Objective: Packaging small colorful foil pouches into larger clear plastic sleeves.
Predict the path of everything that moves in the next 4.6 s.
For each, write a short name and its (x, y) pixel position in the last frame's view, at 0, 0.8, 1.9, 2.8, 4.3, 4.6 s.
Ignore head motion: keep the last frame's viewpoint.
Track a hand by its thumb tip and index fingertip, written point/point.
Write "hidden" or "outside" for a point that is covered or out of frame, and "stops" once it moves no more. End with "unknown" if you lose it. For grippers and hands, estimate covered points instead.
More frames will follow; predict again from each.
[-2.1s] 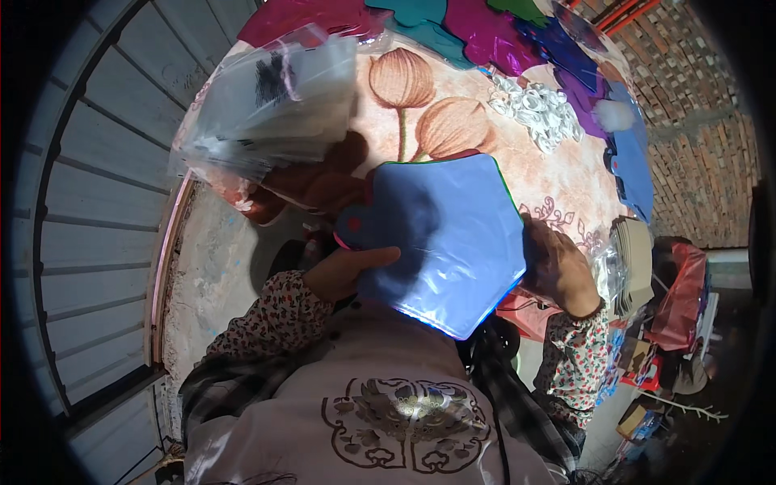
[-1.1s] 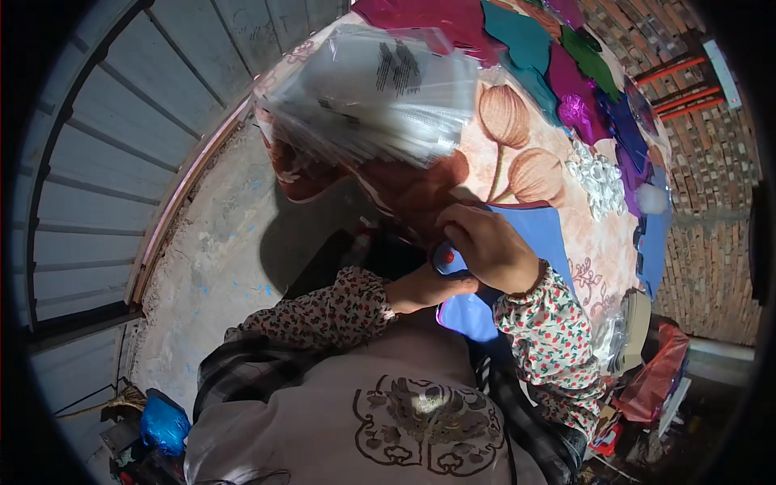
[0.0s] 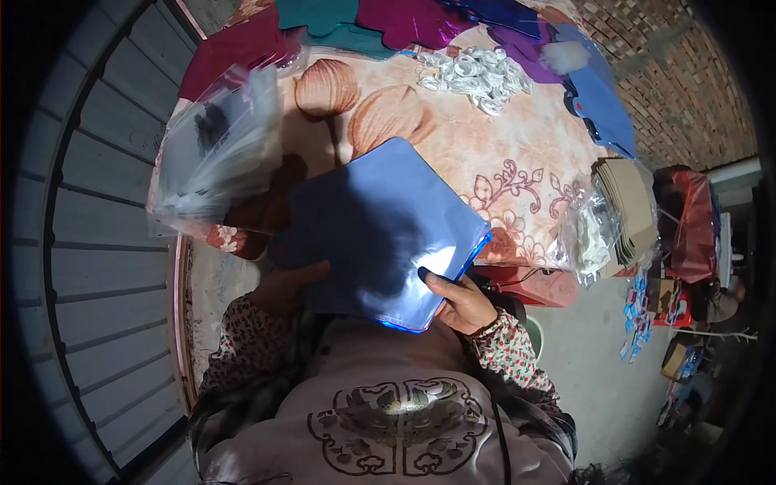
stack of blue and pink foil pouches: (382, 233) (379, 235) (440, 209) (440, 195) (402, 193) (406, 193)
left hand: (329, 267)/(335, 240) (315, 266)/(320, 239) (330, 248)/(315, 210) (408, 243)/(416, 230) (411, 276)/(418, 246) (442, 283)/(445, 233)
right hand: (433, 276)/(416, 264) (485, 248)/(481, 194) (485, 254)/(477, 250) (499, 249)/(504, 233) (474, 206)/(482, 216) (480, 206)/(483, 213)

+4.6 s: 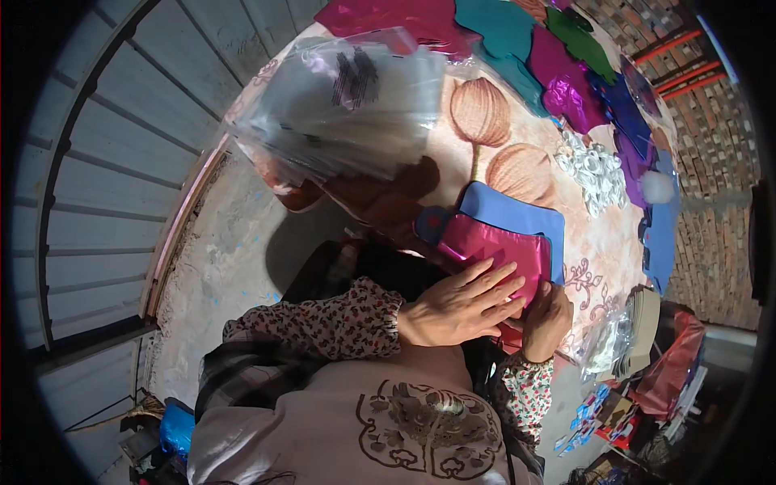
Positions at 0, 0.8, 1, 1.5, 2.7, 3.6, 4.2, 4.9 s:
stack of blue and pink foil pouches: (497, 242) (505, 250) (523, 248) (520, 258) (516, 255) (510, 258) stops
left hand: (493, 335)/(522, 299) (481, 303)/(502, 281) (498, 294)/(516, 275) (537, 231)/(537, 197) (479, 241)/(467, 229) (467, 247)/(455, 237) (462, 240)/(454, 231) (459, 241)/(451, 229)
right hand: (546, 283)/(544, 289) (554, 285)/(550, 290) (565, 291)/(558, 295) (558, 291)/(555, 298) (558, 282)/(556, 293) (552, 285)/(554, 297) (545, 293)/(552, 300) (507, 319)/(553, 289)

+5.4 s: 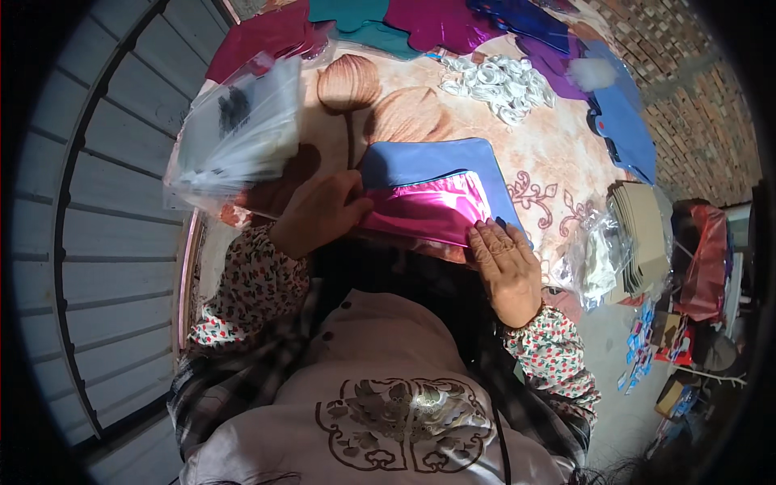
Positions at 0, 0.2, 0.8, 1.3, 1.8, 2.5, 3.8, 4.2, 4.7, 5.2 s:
stack of blue and pink foil pouches: (427, 196) (428, 191) (426, 182) (459, 190) (392, 251) (437, 220) (430, 202) stops
left hand: (367, 205)/(354, 194) (369, 205)/(356, 193) (468, 235)/(468, 203) (342, 195)/(340, 186) (435, 194)/(445, 195) (315, 242)/(324, 206) (415, 198)/(404, 189) (414, 203)/(400, 198) (391, 199)/(376, 207) (389, 204)/(381, 214)
right hand: (484, 259)/(480, 228) (484, 248)/(477, 218) (494, 239)/(492, 209) (516, 234)/(514, 203) (401, 261)/(372, 214) (493, 206)/(503, 209) (452, 263)/(470, 220) (437, 268)/(460, 220) stops

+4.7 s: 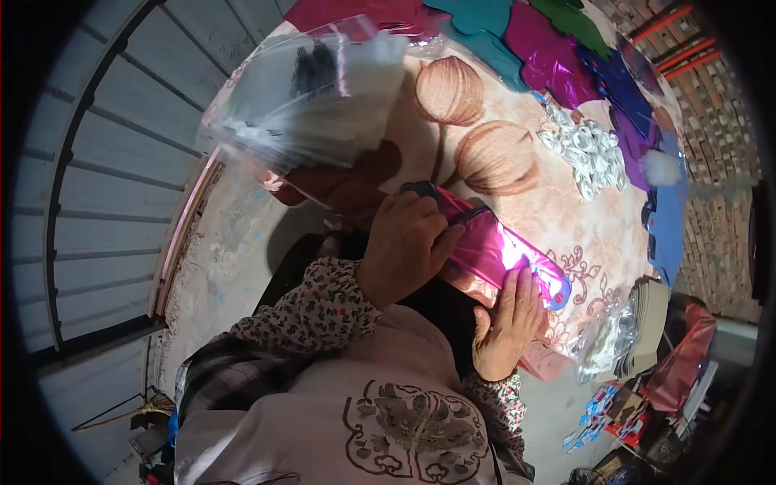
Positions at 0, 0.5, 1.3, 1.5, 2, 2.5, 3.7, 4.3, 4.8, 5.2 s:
stack of blue and pink foil pouches: (485, 249) (485, 249) (490, 253) (495, 254) (492, 264) (470, 278) (474, 275) (472, 299) (470, 303) (483, 300)
left hand: (457, 233)/(438, 236) (452, 237)/(441, 244) (449, 242)/(442, 237) (471, 225)/(468, 213) (464, 229)/(461, 215) (436, 302)/(427, 301) (445, 305)/(444, 311) (439, 305)/(453, 291) (462, 297)/(481, 286) (472, 290)/(483, 278)
right hand: (478, 304)/(515, 269) (477, 306)/(515, 271) (426, 297)/(469, 245) unknown

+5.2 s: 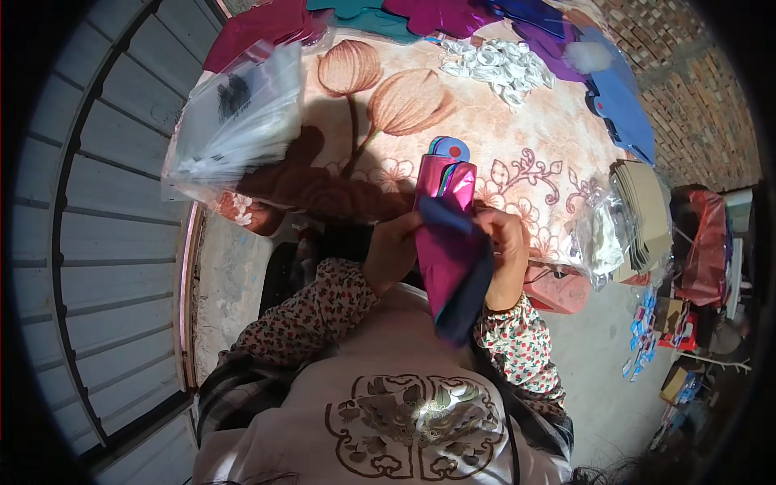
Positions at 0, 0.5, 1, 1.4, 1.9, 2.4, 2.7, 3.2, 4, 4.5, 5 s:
stack of blue and pink foil pouches: (451, 236) (456, 164) (455, 178) (500, 99) (420, 8) (441, 34) (455, 31) (467, 35) (447, 50) (452, 40) (465, 62)
left hand: (437, 231)/(443, 217) (443, 201)/(442, 221) (437, 200)/(443, 226) (475, 162)/(483, 170) (436, 24)/(439, 19) (455, 56)/(454, 41) (468, 63)/(473, 71) (458, 78)/(458, 82) (421, 36)/(418, 37) (425, 22)/(427, 23) (450, 77)/(453, 72)
right hand: (469, 234)/(476, 223) (460, 243)/(457, 214) (466, 242)/(460, 218) (530, 146)/(525, 132) (453, 63)/(446, 64) (467, 71)/(465, 72) (481, 69)/(476, 72) (483, 68)/(476, 72) (467, 81)/(464, 87) (470, 75)/(465, 80) (477, 67)/(469, 63)

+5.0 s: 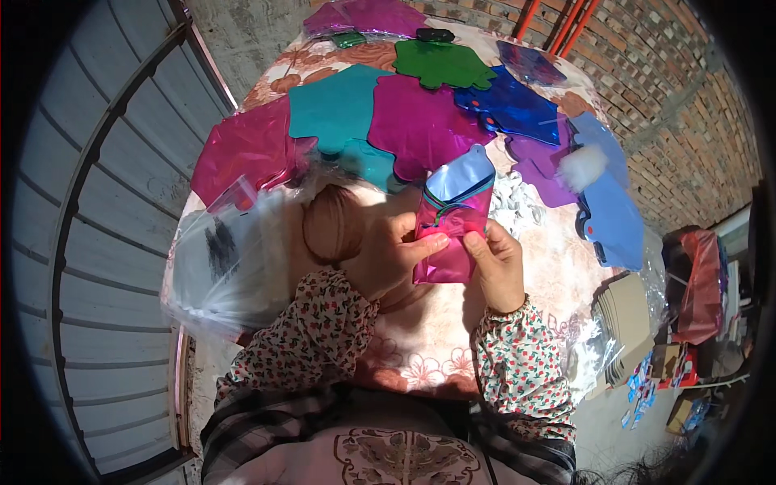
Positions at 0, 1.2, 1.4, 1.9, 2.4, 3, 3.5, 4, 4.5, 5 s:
stack of blue and pink foil pouches: (452, 221) (441, 266) (441, 264) (443, 235) (457, 280) (448, 274) (444, 235) (412, 212) (445, 225) (445, 239)
left hand: (436, 239)/(440, 227) (429, 235)/(440, 234) (428, 241)/(429, 241) (438, 239)/(427, 223) (448, 256)/(471, 256) (447, 253)/(443, 243) (441, 236)/(441, 231) (409, 207)/(405, 185) (422, 224)/(426, 201) (431, 246)/(435, 226)
right hand: (464, 233)/(457, 224) (470, 239)/(460, 232) (468, 241)/(462, 240) (453, 246)/(443, 229) (451, 264)/(430, 257) (461, 235)/(464, 235) (477, 210)/(479, 204) (433, 174)/(458, 178) (605, 345)/(609, 337) (568, 349)/(575, 347)

